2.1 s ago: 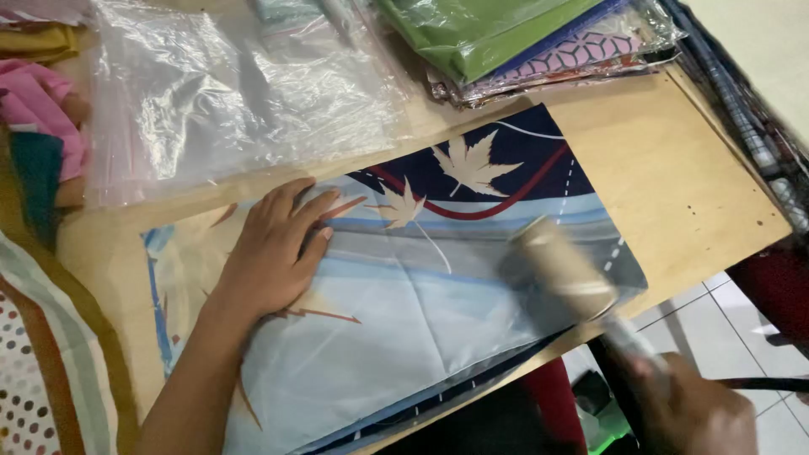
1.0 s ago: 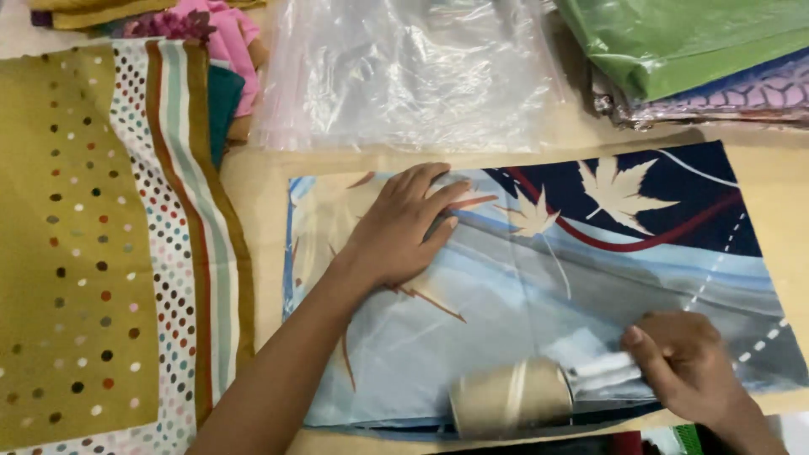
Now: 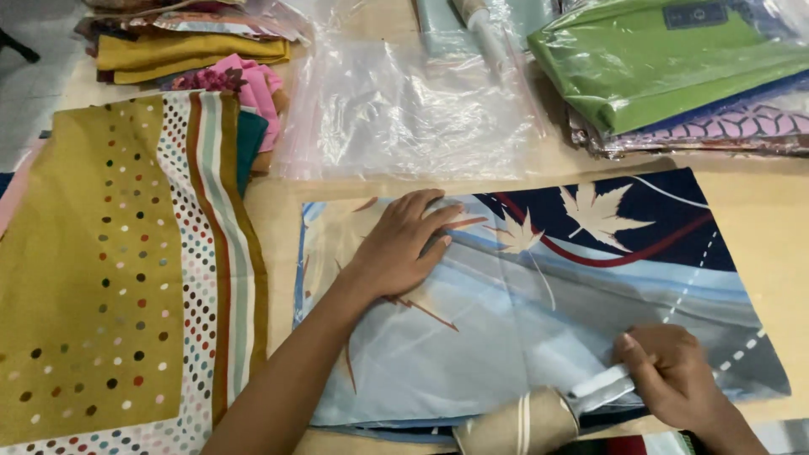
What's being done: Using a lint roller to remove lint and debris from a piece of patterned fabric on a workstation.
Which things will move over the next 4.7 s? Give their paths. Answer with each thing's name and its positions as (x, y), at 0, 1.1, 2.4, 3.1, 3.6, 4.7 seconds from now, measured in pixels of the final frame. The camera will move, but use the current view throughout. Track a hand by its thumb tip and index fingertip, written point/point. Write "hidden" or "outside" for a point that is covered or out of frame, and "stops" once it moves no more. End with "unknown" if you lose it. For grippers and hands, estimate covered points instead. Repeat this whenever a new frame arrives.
lint roller with white handle: (551, 412) (615, 305) (579, 170) (581, 220) (583, 173) (578, 228)
left hand: (447, 238)/(460, 210) (447, 219)/(449, 192) (611, 406)/(590, 394) (610, 399)/(591, 389) (610, 400)/(590, 389) (624, 400)/(595, 391)
right hand: (624, 337)/(631, 378) (748, 263)/(723, 308) (672, 170)/(684, 214) (657, 177)/(672, 220) (682, 163)/(697, 214) (669, 180)/(680, 218)

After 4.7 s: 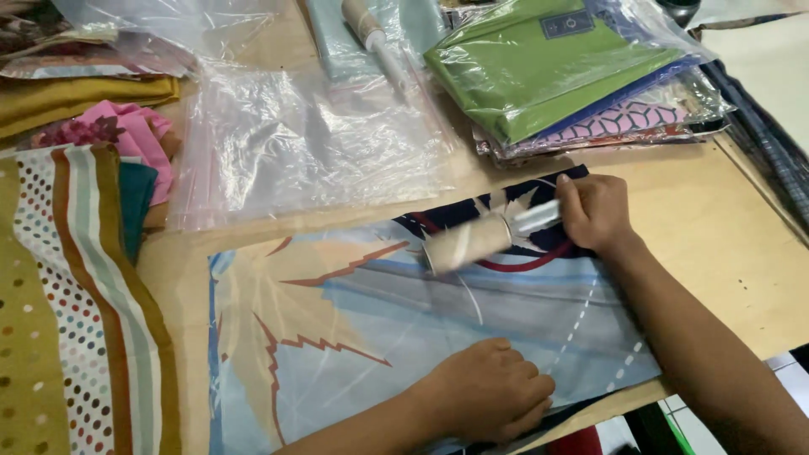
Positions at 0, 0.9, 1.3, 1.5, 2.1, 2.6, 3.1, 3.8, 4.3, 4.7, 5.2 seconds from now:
lint roller with white handle: (493, 235) (496, 229) (491, 204) (500, 248) (502, 247) (491, 182) (499, 231) (490, 208) (493, 222) (489, 194) (496, 220)
right hand: (562, 179)/(578, 213) (570, 173)/(583, 210) (573, 170)/(587, 214) (567, 175)/(575, 213) (572, 177)/(591, 217) (576, 170)/(594, 204) (563, 173)/(564, 204) (570, 170)/(588, 212) (566, 171)/(582, 214) (568, 168)/(588, 208) (571, 170)/(590, 208)

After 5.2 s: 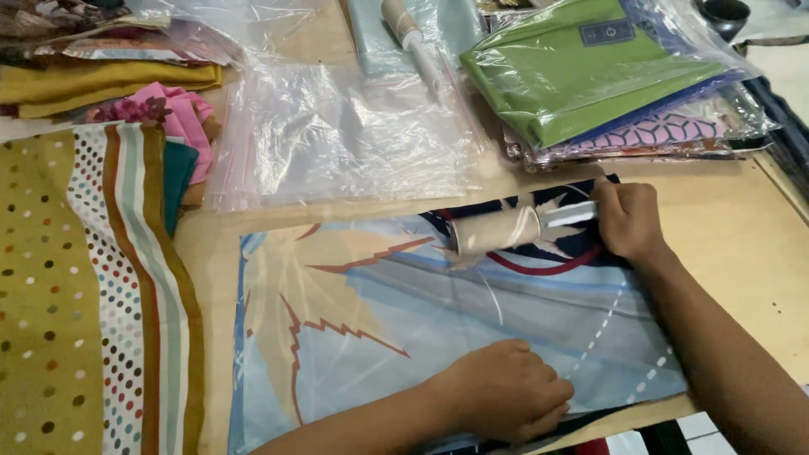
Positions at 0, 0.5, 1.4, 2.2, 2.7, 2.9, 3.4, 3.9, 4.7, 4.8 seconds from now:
lint roller with white handle: (522, 224) (520, 198) (517, 214) (514, 213) (499, 196) (490, 253) (481, 218) (493, 227) (505, 263) (510, 267)
right hand: (603, 178)/(620, 218) (563, 200)/(567, 193) (540, 218)/(554, 199) (539, 215)/(548, 193) (526, 203)/(537, 185) (515, 246)/(523, 225) (517, 232)/(520, 218) (546, 198)/(561, 231) (549, 219)/(571, 242) (552, 214)/(572, 236)

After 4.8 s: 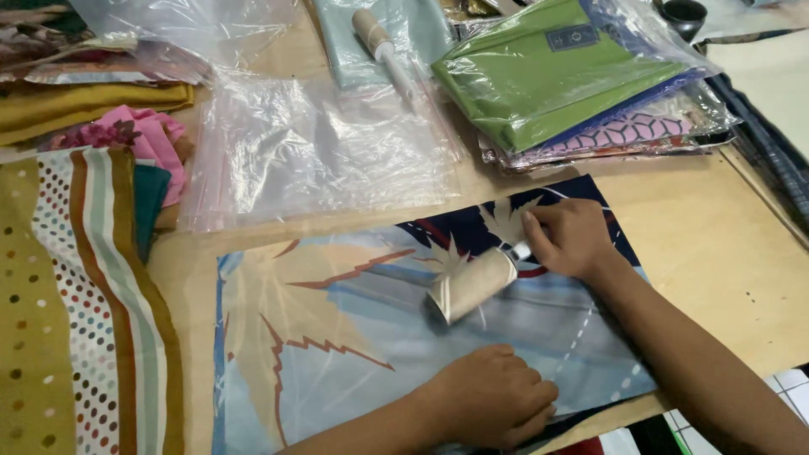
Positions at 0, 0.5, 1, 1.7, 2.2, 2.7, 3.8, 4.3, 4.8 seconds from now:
lint roller with white handle: (490, 273) (483, 232) (481, 241) (474, 221) (465, 267) (454, 272) (483, 224) (416, 358) outside
left hand: (554, 412)/(532, 404) (551, 412)/(530, 403) (545, 414)/(527, 406) (546, 417)/(532, 405) (544, 413)/(528, 403) (546, 416)/(534, 405) (498, 311)/(495, 314) (338, 257)/(338, 263) (311, 240)/(314, 245)
right hand: (528, 218)/(549, 239) (536, 201)/(548, 227) (527, 204)/(547, 234) (538, 195)/(555, 229) (520, 219)/(527, 239) (516, 234)/(518, 248) (542, 190)/(541, 209) (485, 313)/(505, 331) (434, 378)/(456, 394)

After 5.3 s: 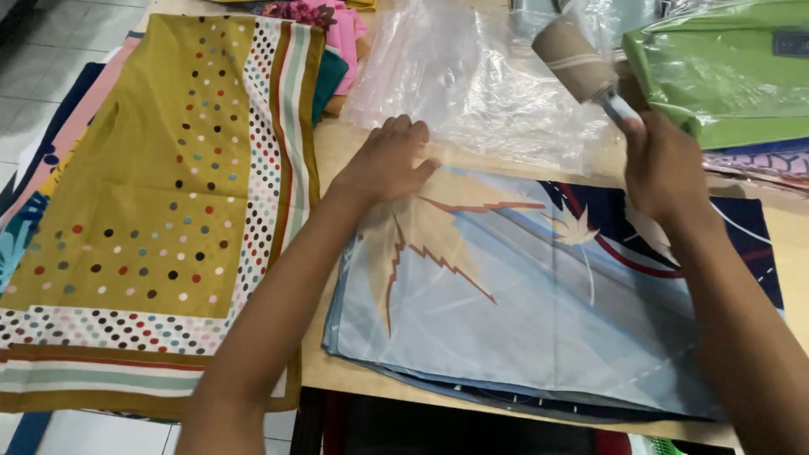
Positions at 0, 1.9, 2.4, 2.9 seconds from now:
lint roller with white handle: (594, 82) (613, 105) stops
blue leaf-patterned fabric: (550, 293) (569, 240) (559, 280) (555, 280)
left hand: (434, 162)/(421, 148) (295, 291)/(323, 279) (338, 345)/(346, 348) (406, 374)/(429, 332)

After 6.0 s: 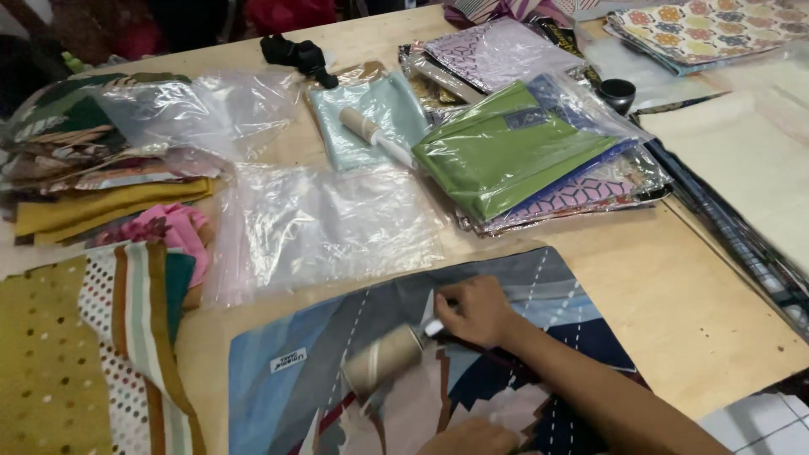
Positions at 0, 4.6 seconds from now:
lint roller with white handle: (402, 346) (377, 313)
right hand: (440, 301)/(452, 316) (413, 330)/(441, 313)

